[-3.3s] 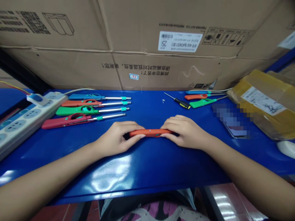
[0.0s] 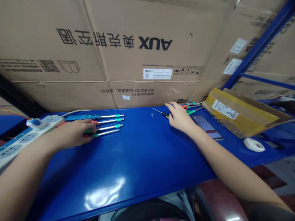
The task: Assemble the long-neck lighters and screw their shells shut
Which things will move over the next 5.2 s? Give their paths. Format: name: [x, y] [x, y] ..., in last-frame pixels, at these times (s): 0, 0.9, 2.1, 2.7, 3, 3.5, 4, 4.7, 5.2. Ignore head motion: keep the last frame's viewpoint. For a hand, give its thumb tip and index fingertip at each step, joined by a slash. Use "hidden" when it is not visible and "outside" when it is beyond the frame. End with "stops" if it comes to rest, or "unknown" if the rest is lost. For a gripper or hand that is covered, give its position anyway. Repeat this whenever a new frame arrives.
orange long-neck lighter: [183, 107] [175, 108] stops
red lighter base shell: hidden [129, 141] [138, 146] [140, 144] [141, 142] [141, 142] [141, 141] [142, 142] [144, 144]
lighter mechanism with metal neck: hidden hidden [137, 149] [139, 147] hidden hidden hidden hidden [143, 139]
teal lighter trigger: hidden hidden [148, 143] [148, 142] [152, 144] [151, 144] [153, 144] [153, 140] [152, 139]
right hand: [170, 115]/[165, 105] [158, 139]/[159, 140] [153, 137]/[152, 134] [156, 147]/[157, 144] [157, 139]/[159, 141] [155, 144]/[151, 145] [155, 148]/[149, 145] [153, 142]/[151, 137] [153, 145]/[146, 139]

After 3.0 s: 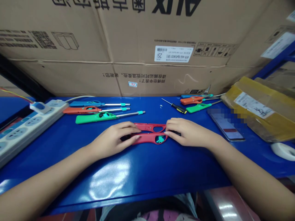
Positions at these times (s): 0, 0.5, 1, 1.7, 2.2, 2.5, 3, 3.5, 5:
red lighter base shell: [148, 139] [148, 138] [148, 138] [149, 138] [152, 141] [152, 141] [154, 147] stops
teal lighter trigger: [160, 140] [159, 140] [161, 141] [162, 136] [161, 134] [159, 131] [159, 132] [159, 135] [167, 126]
left hand: [137, 139]/[143, 133] [141, 143]/[145, 134] [141, 142]/[146, 133] [141, 143]/[145, 133] [142, 145]/[149, 136] [141, 148]/[146, 145] [142, 153]/[145, 144] [138, 137]/[142, 133] [140, 134]/[140, 131]
right hand: [166, 134]/[167, 136] [164, 140]/[158, 140] [164, 144]/[156, 140] [161, 137]/[159, 132] [160, 140]/[153, 133] [166, 142]/[166, 138] [164, 134]/[161, 130] [166, 134]/[162, 134] [168, 127]/[167, 127]

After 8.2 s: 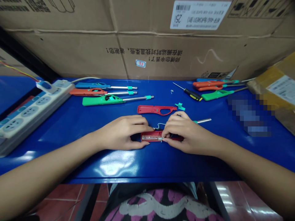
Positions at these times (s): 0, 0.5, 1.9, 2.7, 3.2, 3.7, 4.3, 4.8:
red lighter base shell: [158, 137] [158, 136] [162, 130] [160, 128] [160, 128] [160, 127] [163, 133] [162, 134]
lighter mechanism with metal neck: [159, 139] [161, 138] [157, 132] [155, 129] [155, 129] [155, 129] [161, 136] [161, 136]
left hand: [148, 144]/[156, 133] [152, 136]/[158, 133] [148, 137]/[156, 134] [145, 134]/[154, 132] [146, 133]/[155, 132] [146, 133]/[155, 131] [152, 140]/[161, 136] [152, 141]/[161, 136]
right hand: [166, 139]/[165, 142] [165, 139]/[165, 140] [188, 130]/[187, 131] [183, 131]/[179, 135] [184, 130]/[182, 135] [187, 130]/[184, 135] [167, 127]/[168, 125] [170, 131]/[166, 133]

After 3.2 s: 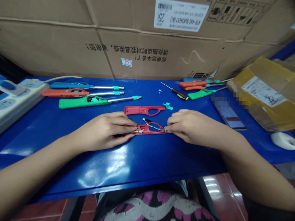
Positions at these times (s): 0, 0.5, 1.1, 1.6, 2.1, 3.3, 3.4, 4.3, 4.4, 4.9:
red lighter base shell: [146, 130] [145, 128] [150, 135] [149, 136] [148, 136] [144, 130] [145, 131] [144, 130] [143, 130] [138, 132]
lighter mechanism with metal neck: [142, 131] [142, 130] [148, 137] [148, 137] [148, 137] [141, 132] [142, 133] [141, 132] stops
teal lighter trigger: [168, 106] [168, 106] [168, 106] [168, 106] [168, 106] [168, 106] [168, 106] [168, 106] [170, 105] [150, 133]
left hand: [132, 136]/[142, 133] [133, 135]/[142, 133] [139, 143]/[148, 138] [139, 144]/[148, 137] [139, 143]/[149, 137] [132, 138]/[144, 130] [133, 139]/[148, 130] [130, 136]/[140, 132] [130, 136]/[138, 133] [142, 136]/[150, 126]
right hand: [172, 130]/[170, 135] [174, 129]/[171, 135] [155, 127]/[155, 126] [157, 132]/[153, 134] [157, 136]/[157, 137] [166, 130]/[158, 129] [165, 135]/[154, 132] [169, 108]/[165, 104] [170, 107]/[167, 106] [150, 133]/[148, 126]

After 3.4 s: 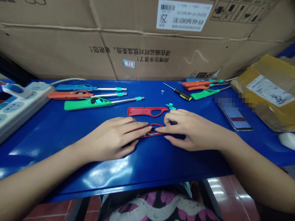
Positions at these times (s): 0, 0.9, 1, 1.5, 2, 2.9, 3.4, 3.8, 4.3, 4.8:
teal lighter trigger: [171, 107] [171, 107] [173, 106] [154, 134] [151, 131] [156, 129] [154, 127] [154, 128] stops
left hand: [137, 140]/[151, 131] [134, 137]/[144, 134] [134, 137]/[142, 134] [147, 138]/[155, 127] [146, 134]/[151, 132] [139, 137]/[147, 130] [140, 137]/[148, 132] stops
right hand: [169, 137]/[157, 133] [172, 109]/[169, 105] [173, 108]/[170, 106] [154, 135]/[152, 127] [152, 138]/[149, 129] [161, 131]/[159, 132] [159, 129]/[160, 129] [161, 128]/[159, 131] [160, 130]/[161, 132] [159, 129]/[160, 132]

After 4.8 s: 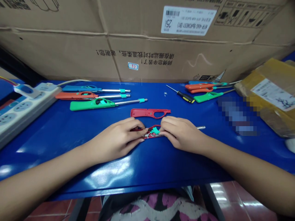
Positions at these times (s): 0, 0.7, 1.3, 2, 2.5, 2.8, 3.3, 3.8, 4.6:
lighter mechanism with metal neck: [147, 136] [148, 137] [149, 138] [149, 138] [154, 138] [158, 138] [163, 137] [151, 137] [163, 133]
left hand: [143, 139]/[152, 135] [143, 141]/[152, 136] [144, 141]/[152, 136] [144, 142]/[152, 135] [143, 141]/[157, 138] [145, 141]/[156, 137] [140, 141]/[159, 135] [143, 140]/[156, 128] [143, 138]/[156, 131]
right hand: [161, 131]/[162, 135] [162, 133]/[164, 137] [161, 134]/[166, 135] [163, 135]/[166, 136] [163, 136]/[168, 139] [162, 137]/[166, 139] [162, 129]/[165, 128] [169, 132]/[167, 129] [168, 135]/[168, 132]

